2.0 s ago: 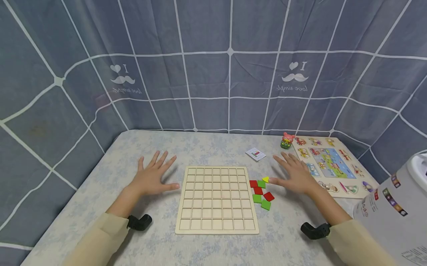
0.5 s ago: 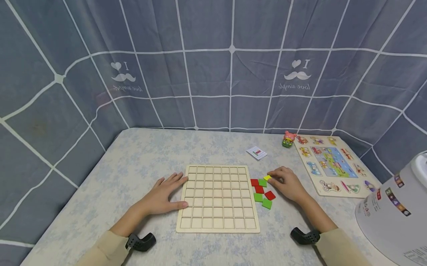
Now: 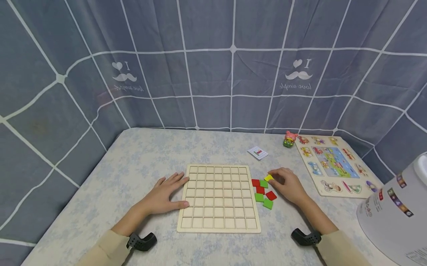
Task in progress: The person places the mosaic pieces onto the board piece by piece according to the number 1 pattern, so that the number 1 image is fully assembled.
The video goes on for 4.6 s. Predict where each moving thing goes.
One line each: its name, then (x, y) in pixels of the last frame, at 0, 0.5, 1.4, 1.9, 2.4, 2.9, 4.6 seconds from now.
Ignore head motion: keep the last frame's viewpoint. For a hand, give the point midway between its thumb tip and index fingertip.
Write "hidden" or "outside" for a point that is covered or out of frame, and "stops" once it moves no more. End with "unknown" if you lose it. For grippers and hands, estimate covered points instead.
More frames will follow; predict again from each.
yellow mosaic piece: (268, 178) (268, 179) (265, 176) (255, 173) (241, 172) (227, 173) (210, 178)
right hand: (267, 178) (267, 179) (262, 175) (251, 171) (237, 169) (224, 172) (205, 178)

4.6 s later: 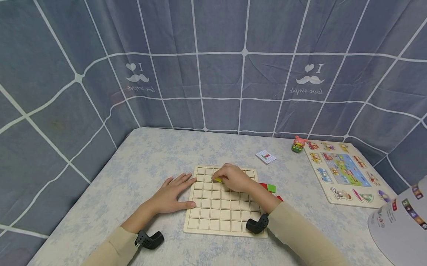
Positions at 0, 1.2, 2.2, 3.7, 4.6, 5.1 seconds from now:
right hand: (212, 179) (214, 179) (224, 179) (260, 184) stops

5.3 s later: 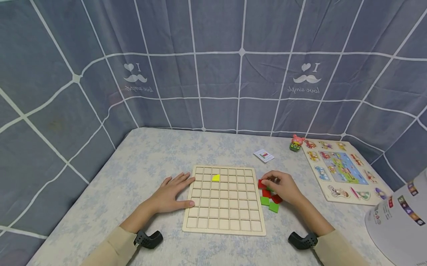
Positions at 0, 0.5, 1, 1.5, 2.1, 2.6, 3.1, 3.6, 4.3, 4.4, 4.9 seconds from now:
red square mosaic tile: (262, 184) (257, 183) (250, 180) (239, 179) (229, 177) (225, 177) stops
right hand: (260, 182) (255, 181) (247, 178) (236, 176) (226, 175) (223, 175) stops

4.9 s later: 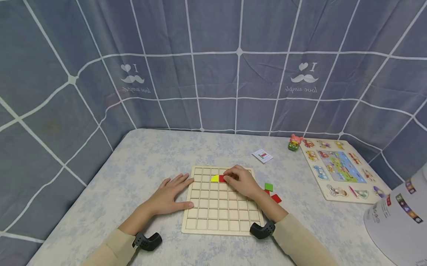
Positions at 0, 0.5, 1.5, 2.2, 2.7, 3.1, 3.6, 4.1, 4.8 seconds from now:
right hand: (221, 176) (223, 174) (247, 177) (260, 183) (261, 191) (262, 194) stops

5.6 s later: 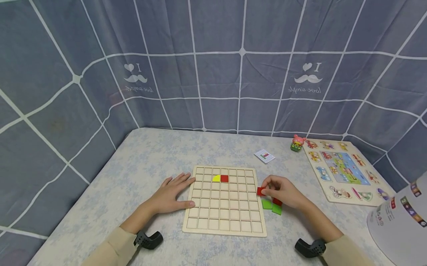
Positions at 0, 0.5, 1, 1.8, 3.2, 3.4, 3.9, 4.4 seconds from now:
red square mosaic tile: (262, 191) (252, 188) (241, 185) (225, 184) stops
right hand: (260, 190) (250, 187) (240, 184) (223, 183) stops

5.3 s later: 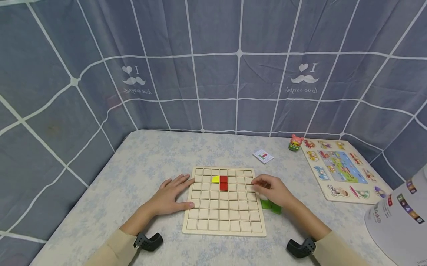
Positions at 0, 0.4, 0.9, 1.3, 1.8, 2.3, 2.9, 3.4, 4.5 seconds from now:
right hand: (249, 186) (261, 185) (269, 188) (273, 193) (274, 201) (275, 202) (272, 202) (271, 202) (267, 197)

